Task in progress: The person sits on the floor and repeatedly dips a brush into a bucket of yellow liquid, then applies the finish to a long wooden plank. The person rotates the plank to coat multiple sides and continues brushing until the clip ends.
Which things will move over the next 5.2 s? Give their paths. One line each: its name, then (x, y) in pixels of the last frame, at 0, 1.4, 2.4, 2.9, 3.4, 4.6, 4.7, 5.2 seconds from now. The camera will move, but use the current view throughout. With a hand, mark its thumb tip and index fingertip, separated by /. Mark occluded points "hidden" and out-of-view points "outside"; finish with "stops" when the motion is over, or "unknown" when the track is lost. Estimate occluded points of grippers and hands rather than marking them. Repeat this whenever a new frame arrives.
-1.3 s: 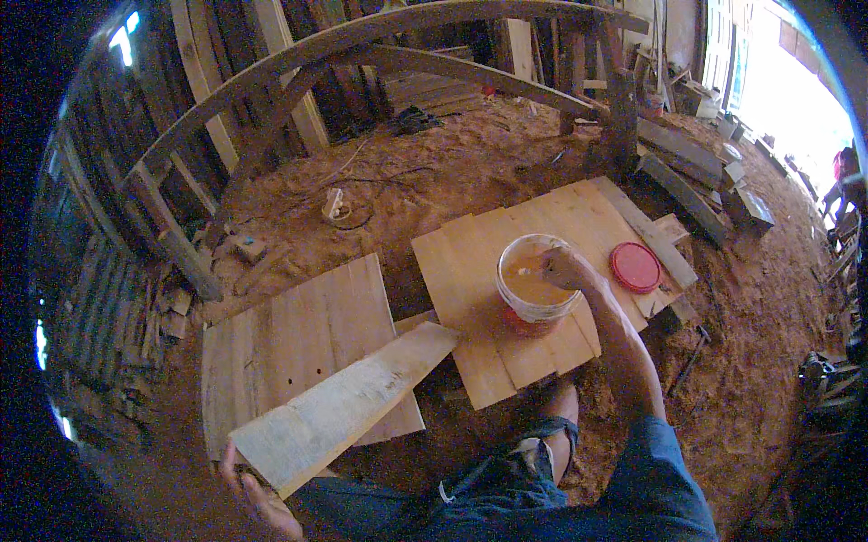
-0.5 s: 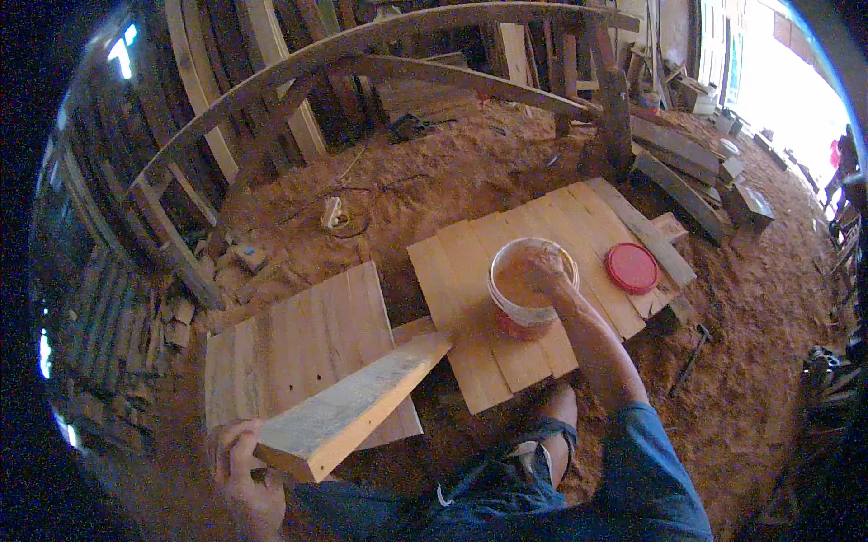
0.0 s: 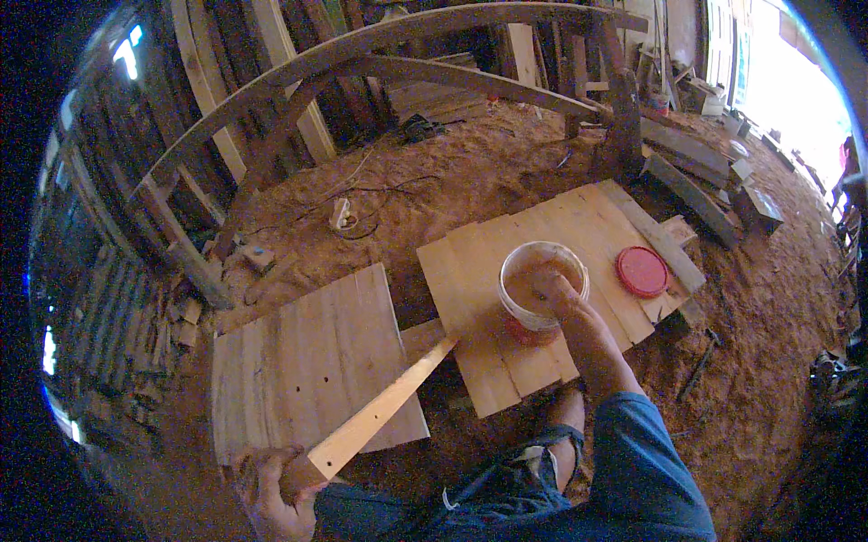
grey-faced wooden plank: (381, 411) (391, 424) (395, 442) (396, 443) (392, 446) stops
small thin brush: hidden (554, 267) (446, 377) (453, 377) (427, 446) (407, 493) (395, 515) (389, 535)
left hand: (327, 483)/(282, 448) (363, 498)/(315, 470) (368, 520)/(318, 496) (359, 526)/(307, 506) (359, 534)/(301, 506) (360, 532)/(329, 502) (365, 535)/(329, 502) (357, 527)/(333, 501)
right hand: (530, 298)/(531, 290) (561, 277)/(566, 273) (457, 398)/(458, 391) (468, 386)/(468, 385) (457, 450)/(452, 442) (434, 500)/(433, 495) (432, 522)/(431, 515) (423, 541)/(416, 520)

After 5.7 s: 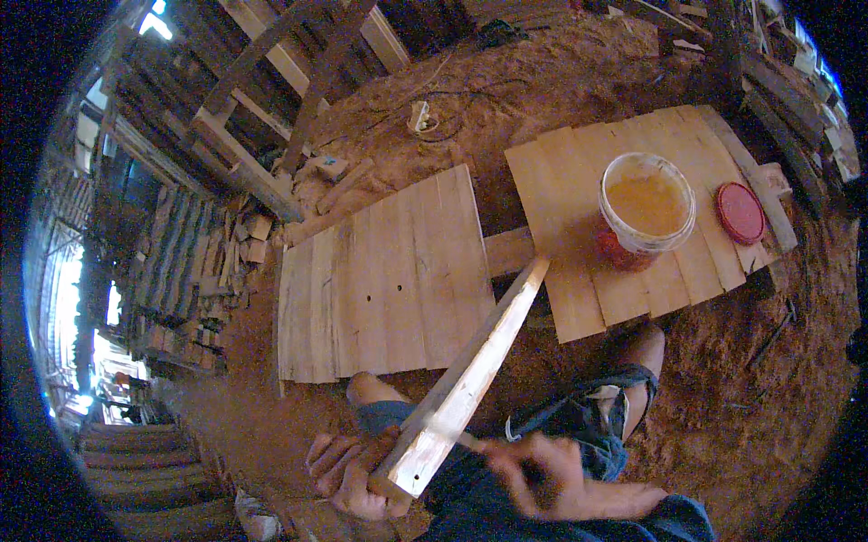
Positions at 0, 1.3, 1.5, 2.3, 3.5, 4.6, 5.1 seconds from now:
grey-faced wooden plank: (472, 375) (448, 360) (445, 360) (446, 359) (450, 348) (498, 355) (477, 354)
small thin brush: (460, 436) (544, 263) (551, 274) (543, 272) (553, 263) (564, 259) (553, 275)
left hand: (391, 478)/(383, 442) (362, 472)/(338, 446) (354, 466)/(332, 443) (339, 456)/(325, 436) (341, 455)/(319, 425) (398, 484)/(395, 462) (373, 458)/(363, 441)
right hand: (496, 460)/(494, 454) (553, 281)/(553, 277) (566, 289)/(564, 286) (555, 282)/(556, 279) (562, 278)/(566, 273) (578, 272)/(572, 265) (562, 291)/(563, 284)

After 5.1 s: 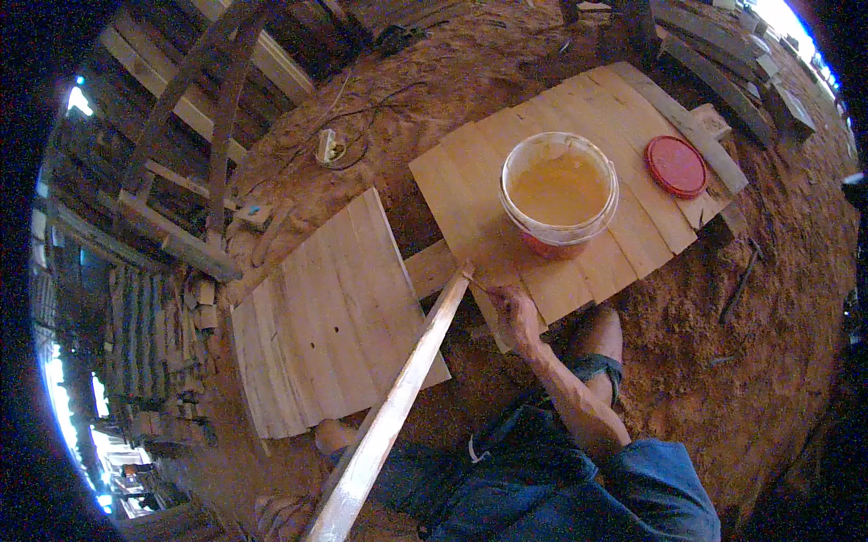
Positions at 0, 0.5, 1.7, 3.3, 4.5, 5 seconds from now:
grey-faced wooden plank: (395, 401) (392, 399) (373, 416) (419, 340) (435, 281) (429, 273)
small thin brush: (479, 285) (481, 267) (479, 371) (584, 349) (590, 341) (580, 351)
left hand: (321, 517)/(308, 504) (318, 514)/(298, 498) (314, 495)/(289, 476) (487, 407)/(487, 390) (494, 353)/(490, 350) (488, 347)/(482, 339)
right hand: (492, 299)/(492, 291) (494, 285)/(494, 276) (497, 388)/(495, 381) (593, 363)/(591, 362) (601, 354)/(600, 354) (590, 367)/(591, 362)

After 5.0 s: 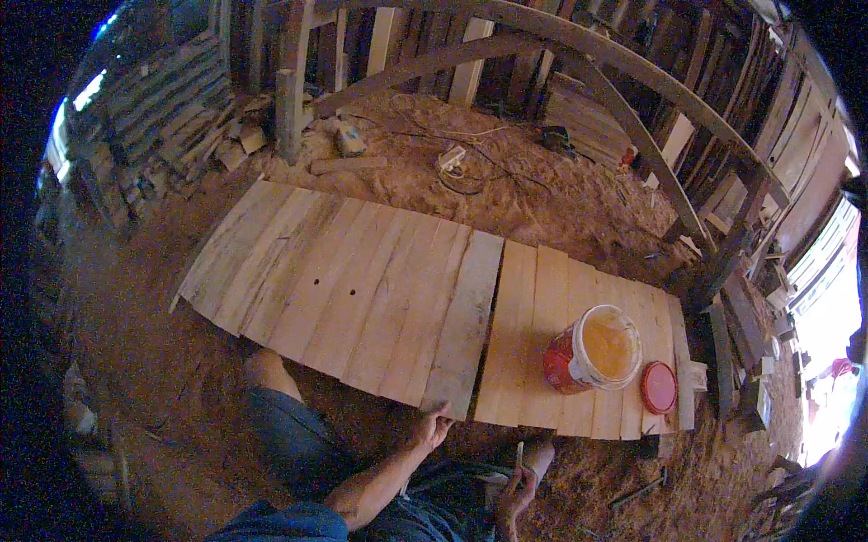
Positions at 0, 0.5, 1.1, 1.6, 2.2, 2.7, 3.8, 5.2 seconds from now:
small thin brush: (519, 457) (518, 457) (529, 461) (642, 383) (619, 348) (614, 344) (584, 341) hidden
left hand: (445, 406)/(441, 397) (443, 399)/(443, 396) (447, 421)/(454, 434) (527, 499)/(544, 482) outside outside (503, 468)/(498, 465) (479, 411)/(478, 409)
right hand: (519, 472)/(520, 469) (520, 472)/(519, 470) (526, 476)/(521, 477) (634, 401)/(634, 402) (614, 362)/(616, 366) (608, 358)/(613, 364) (582, 360)/(585, 363) (576, 346)/(578, 342)

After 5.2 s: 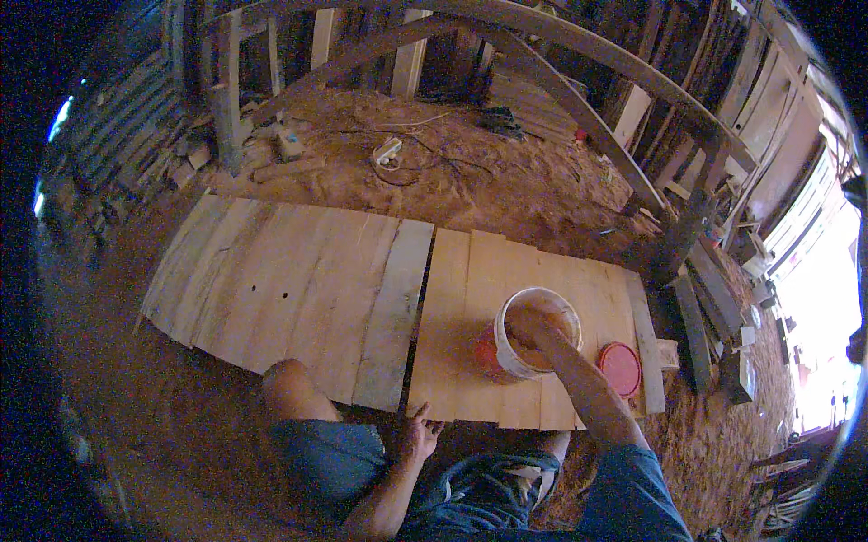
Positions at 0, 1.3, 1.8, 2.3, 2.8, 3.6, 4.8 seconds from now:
yellowish wooden plank: (441, 324) (397, 361) (416, 404) (434, 415) (422, 421) (410, 425) (401, 445)
small thin brush: hidden (550, 323) (553, 323) (444, 346) (456, 347) (450, 374) (410, 494)
left hand: (423, 407)/(425, 405) (340, 445)/(325, 428) (347, 490)/(319, 467) (377, 506)/(370, 489) (382, 508)/(365, 489) (386, 503)/(368, 479) (396, 506)/(377, 473)
right hand: (521, 333)/(524, 329) (559, 337)/(561, 338) (561, 340)/(557, 344) (452, 366)/(453, 358) (475, 360)/(476, 355) (472, 386)/(472, 381) (441, 502)/(440, 500)

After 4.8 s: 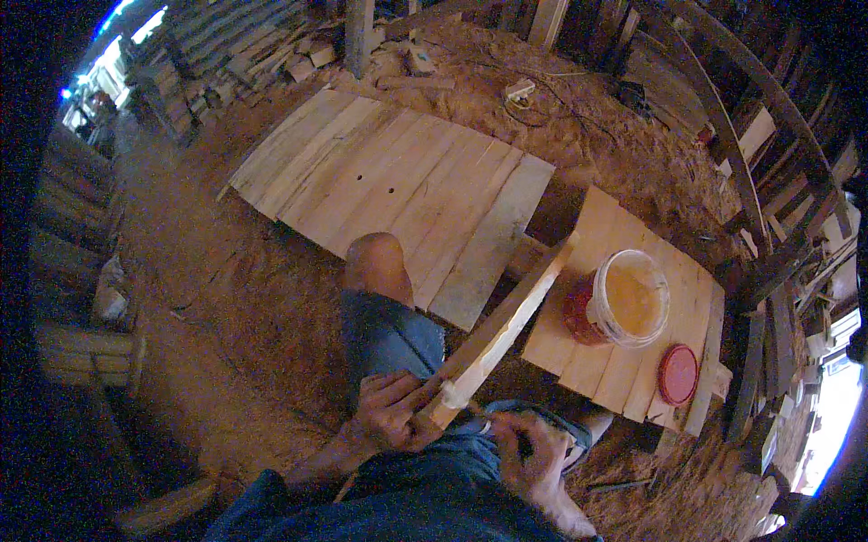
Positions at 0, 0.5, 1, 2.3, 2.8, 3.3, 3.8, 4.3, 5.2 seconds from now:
yellowish wooden plank: (499, 335) (497, 327) (421, 291) (416, 292) (414, 289) (412, 285) (414, 287) (420, 283) (417, 292)
small thin brush: (468, 405) (438, 424) (531, 234) (483, 249) (518, 223) (521, 215) (517, 229) (528, 218) (483, 258)
left hand: (442, 418)/(440, 375) (436, 409)/(428, 375) (336, 376)/(325, 354) (327, 385)/(307, 356) (308, 373)/(288, 346) (301, 371)/(281, 343) (303, 373)/(285, 349) (291, 373)/(268, 345) (307, 374)/(287, 347)
right hand: (496, 424)/(496, 420) (478, 433)/(479, 429) (539, 253)/(537, 249) (505, 269)/(504, 263) (523, 240)/(525, 238) (529, 224)/(529, 222) (525, 243)/(524, 238) (536, 230)/(537, 222) (503, 283)/(503, 276)

